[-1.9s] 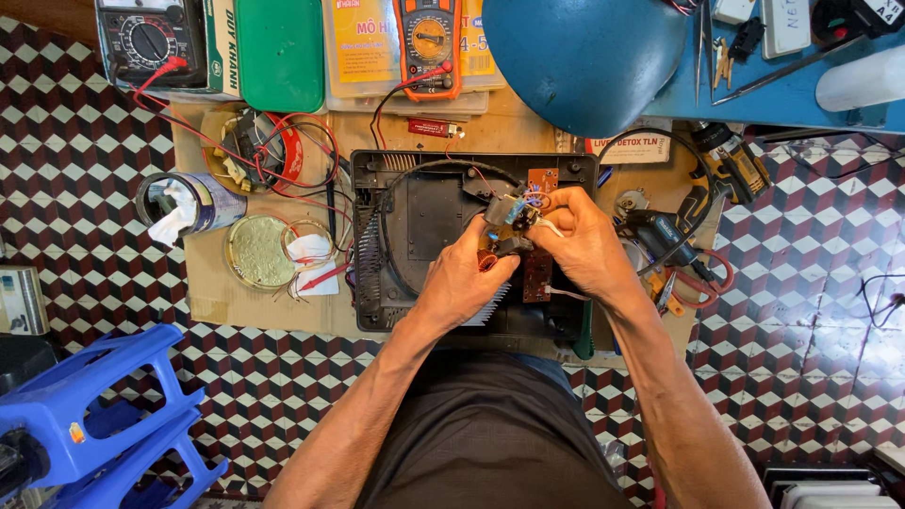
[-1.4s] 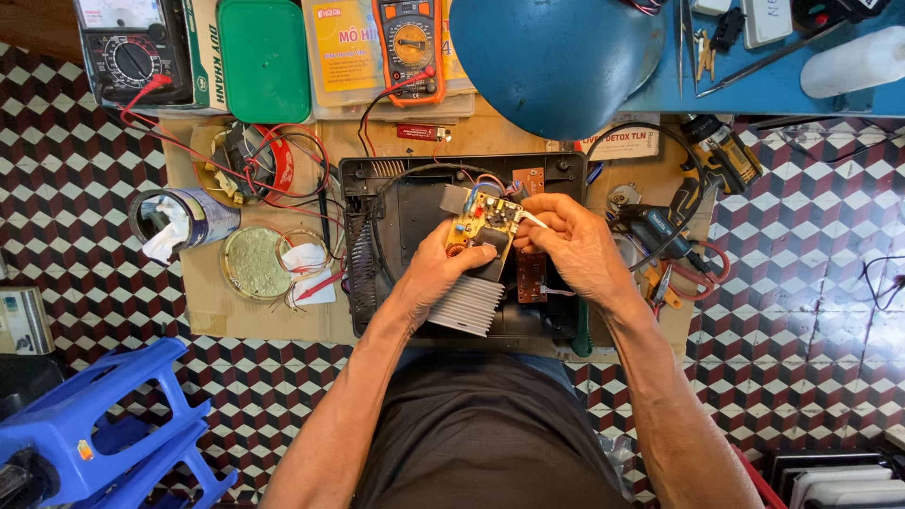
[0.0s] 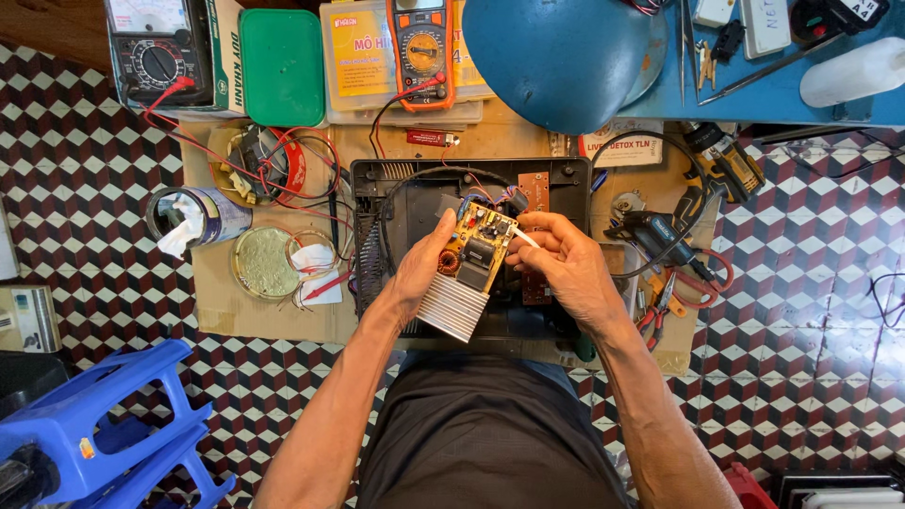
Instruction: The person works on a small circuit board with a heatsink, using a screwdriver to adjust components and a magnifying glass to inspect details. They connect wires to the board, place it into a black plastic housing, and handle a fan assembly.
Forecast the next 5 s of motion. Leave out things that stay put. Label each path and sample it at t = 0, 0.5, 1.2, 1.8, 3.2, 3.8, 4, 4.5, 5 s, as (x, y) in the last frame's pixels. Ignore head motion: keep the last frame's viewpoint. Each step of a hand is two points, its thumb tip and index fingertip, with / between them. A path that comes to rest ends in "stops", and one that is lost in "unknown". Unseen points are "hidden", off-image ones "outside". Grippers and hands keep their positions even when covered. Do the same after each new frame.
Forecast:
white ribbon cable: (526, 239) (520, 246) (515, 248) (516, 266) stops
left hand: (447, 215)/(487, 239) (443, 215)/(474, 232) (442, 218)/(470, 240) (436, 225)/(458, 239) (447, 231)/(464, 238) (449, 247)/(462, 242) (447, 248)/(459, 241) (453, 263)/(461, 245) (461, 275)/(466, 244)
right hand: (523, 248)/(520, 221) (524, 255)/(523, 231) (526, 256)/(524, 234) (541, 273)/(549, 251) (559, 280)/(575, 255) (591, 280)/(598, 265) (597, 297)/(602, 282) (491, 299)/(507, 272) (495, 297)/(510, 267)

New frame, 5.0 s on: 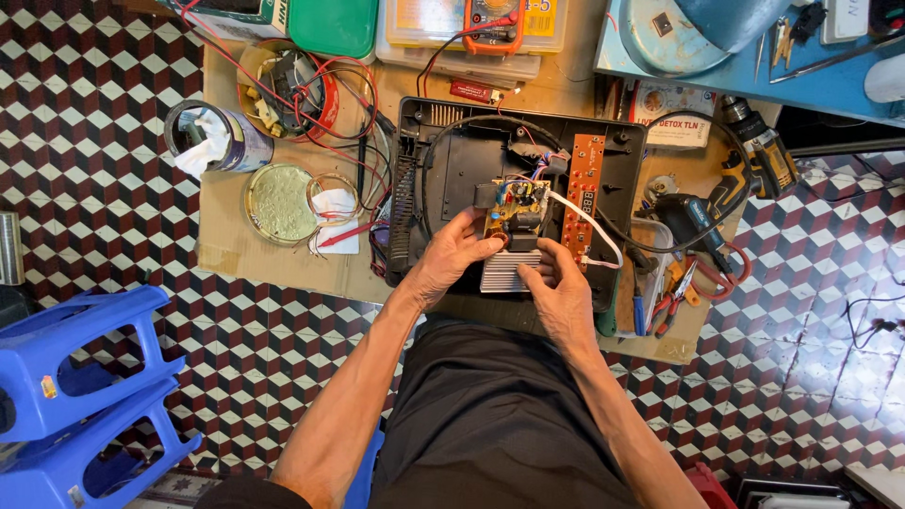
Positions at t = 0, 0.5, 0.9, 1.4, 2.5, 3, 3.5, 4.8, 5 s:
circuit board with heatsink: (515, 232) (536, 223) (604, 214) (632, 213) (627, 214) (619, 213) (605, 212) (531, 215) (511, 217)
left hand: (498, 241)/(501, 213) (523, 237)/(523, 202) (570, 222)/(571, 187) (609, 243)/(606, 202) (603, 244)/(629, 211) (596, 243)/(626, 207) (578, 242)/(609, 207) (456, 213)/(446, 192) (480, 211)/(489, 210)
right hand: (521, 270)/(537, 243) (518, 268)/(556, 224) (636, 243)/(589, 223) (682, 237)/(635, 211) (669, 243)/(631, 214) (659, 240)/(625, 219) (640, 241)/(605, 221) (506, 256)/(566, 213) (492, 260)/(545, 218)

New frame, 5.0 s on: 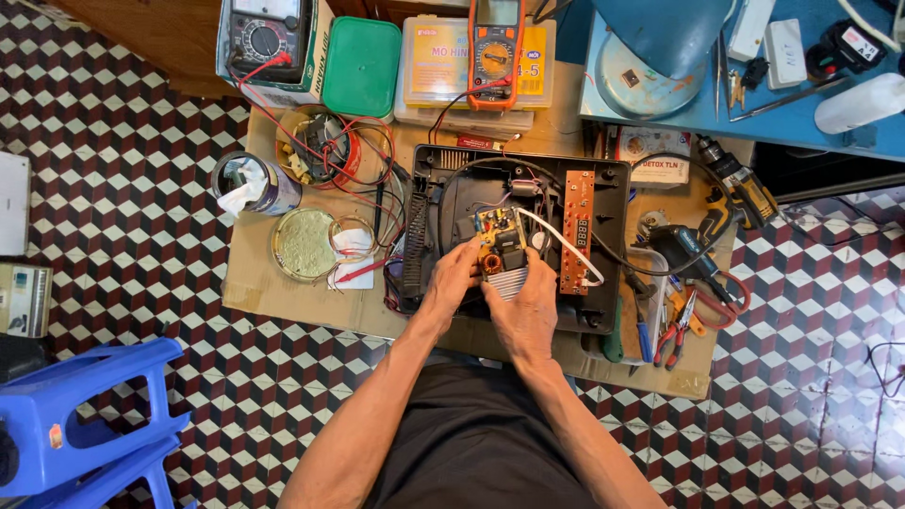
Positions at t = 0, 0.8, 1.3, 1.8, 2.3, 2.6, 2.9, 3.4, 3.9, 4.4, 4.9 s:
circuit board with heatsink: (502, 249) (504, 260) (547, 230) (566, 205) (542, 215) (528, 227) (526, 246) (531, 254) (520, 218) hidden hidden
left hand: (474, 245)/(483, 246) (487, 246)/(491, 246) (522, 222)/(531, 219) (537, 206)/(547, 202) (516, 220)/(519, 222) (508, 227)/(509, 227) (512, 243)/(514, 239) (508, 273)/(511, 260) (387, 100)/(390, 92) outside outside
right hand: (486, 287)/(531, 246) (602, 227)/(603, 226) (546, 248)/(587, 220) (534, 238)/(593, 195) (523, 242)/(566, 198) (518, 256)/(557, 217) (534, 286)/(563, 248) (525, 292)/(553, 245) (476, 250)/(502, 205) (459, 168)/(476, 152) (460, 206)/(475, 198)

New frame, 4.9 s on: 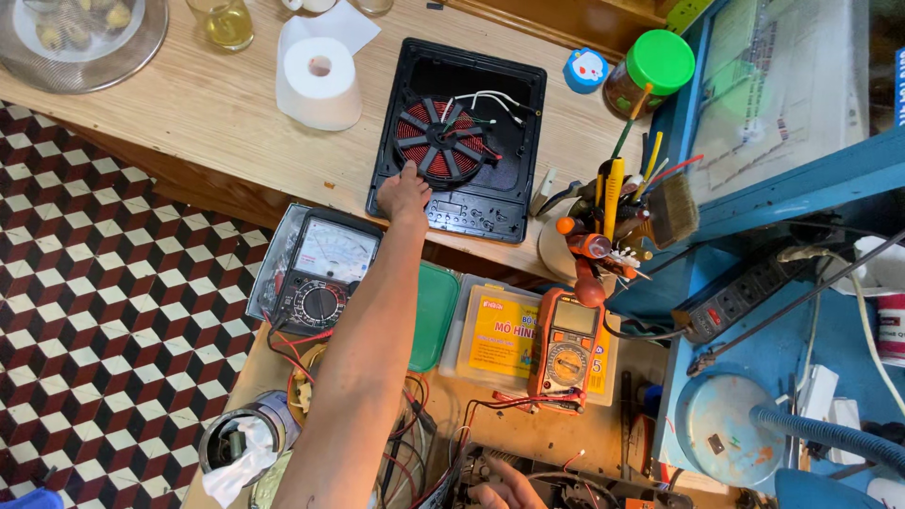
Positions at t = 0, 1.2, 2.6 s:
round copper coil with black spokes: (440, 139) outside outside
left hand: (411, 160)/(414, 170) outside outside
right hand: (480, 481)/(492, 457) outside outside

